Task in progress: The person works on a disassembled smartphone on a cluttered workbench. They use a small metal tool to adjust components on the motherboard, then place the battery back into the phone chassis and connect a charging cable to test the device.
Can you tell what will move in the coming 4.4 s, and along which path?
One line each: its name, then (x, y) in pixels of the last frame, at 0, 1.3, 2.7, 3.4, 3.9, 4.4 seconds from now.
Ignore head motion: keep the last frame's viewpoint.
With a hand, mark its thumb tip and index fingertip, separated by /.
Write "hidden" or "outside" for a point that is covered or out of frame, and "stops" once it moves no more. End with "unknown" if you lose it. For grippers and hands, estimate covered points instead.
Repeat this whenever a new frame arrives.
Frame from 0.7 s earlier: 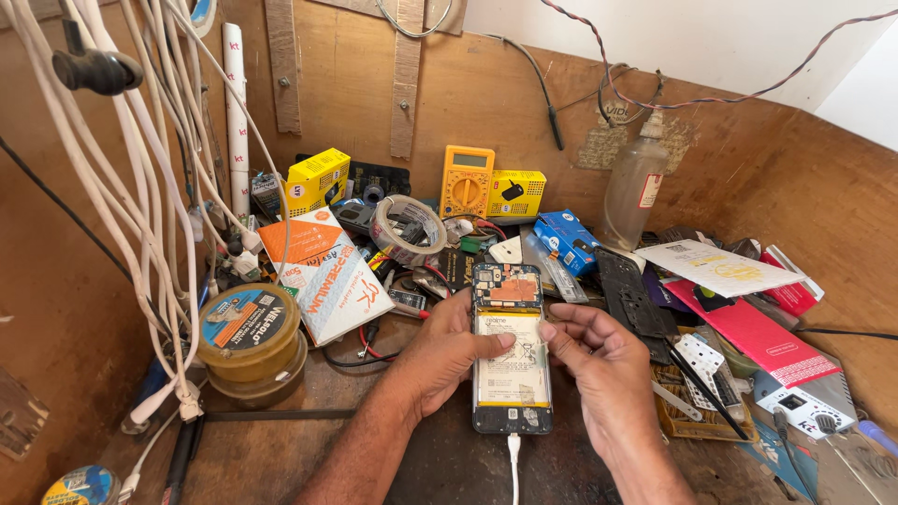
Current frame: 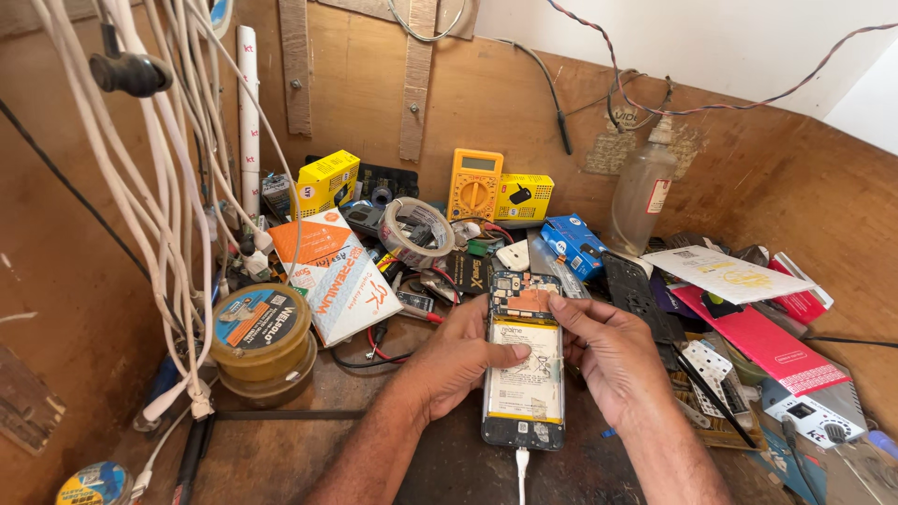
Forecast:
opened smartphone with exposed battery: (525, 362) (438, 293) (479, 360) (494, 373) stops
white charging cable: (522, 477) (450, 424) (460, 456) (466, 473) stops
left hand: (527, 352)/(531, 310) (437, 272)/(444, 242) (488, 335)/(469, 299) (478, 315)/(473, 309) (468, 300)/(459, 303) (469, 299)/(457, 310)
right hand: (560, 302)/(554, 305) (518, 340)/(520, 330) (648, 326)/(649, 315) (651, 318)/(649, 311) (650, 305)/(656, 294) (596, 317)/(598, 306)

